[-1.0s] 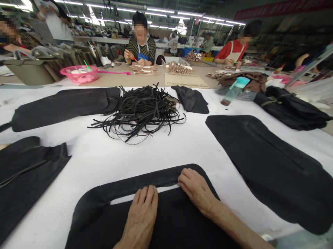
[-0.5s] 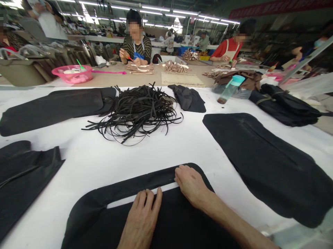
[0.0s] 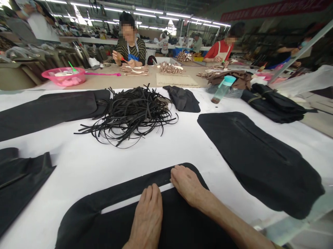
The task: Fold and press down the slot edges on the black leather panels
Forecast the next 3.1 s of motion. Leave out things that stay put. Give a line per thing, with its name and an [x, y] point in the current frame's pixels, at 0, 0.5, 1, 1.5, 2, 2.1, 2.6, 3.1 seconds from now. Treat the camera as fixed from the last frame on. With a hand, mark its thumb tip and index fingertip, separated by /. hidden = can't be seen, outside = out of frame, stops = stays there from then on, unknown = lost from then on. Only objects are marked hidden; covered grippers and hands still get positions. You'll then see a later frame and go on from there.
black leather panel with open slot: [145, 211] [145, 209] [144, 208] [145, 208] [144, 216] [143, 217] [144, 222] [141, 224]
left hand: [152, 203]/[159, 187] [155, 202]/[164, 184] [157, 201]/[166, 184] [163, 192]/[176, 178] [154, 198]/[161, 184] [146, 200]/[154, 186] [144, 207]/[148, 188] [96, 232]/[108, 208]
right hand: [174, 178]/[173, 181] [178, 180]/[178, 180] [180, 177]/[181, 179] [185, 174]/[183, 176] [182, 187]/[170, 180] [181, 190]/[168, 182] [178, 197]/[157, 186] [182, 193]/[166, 183]

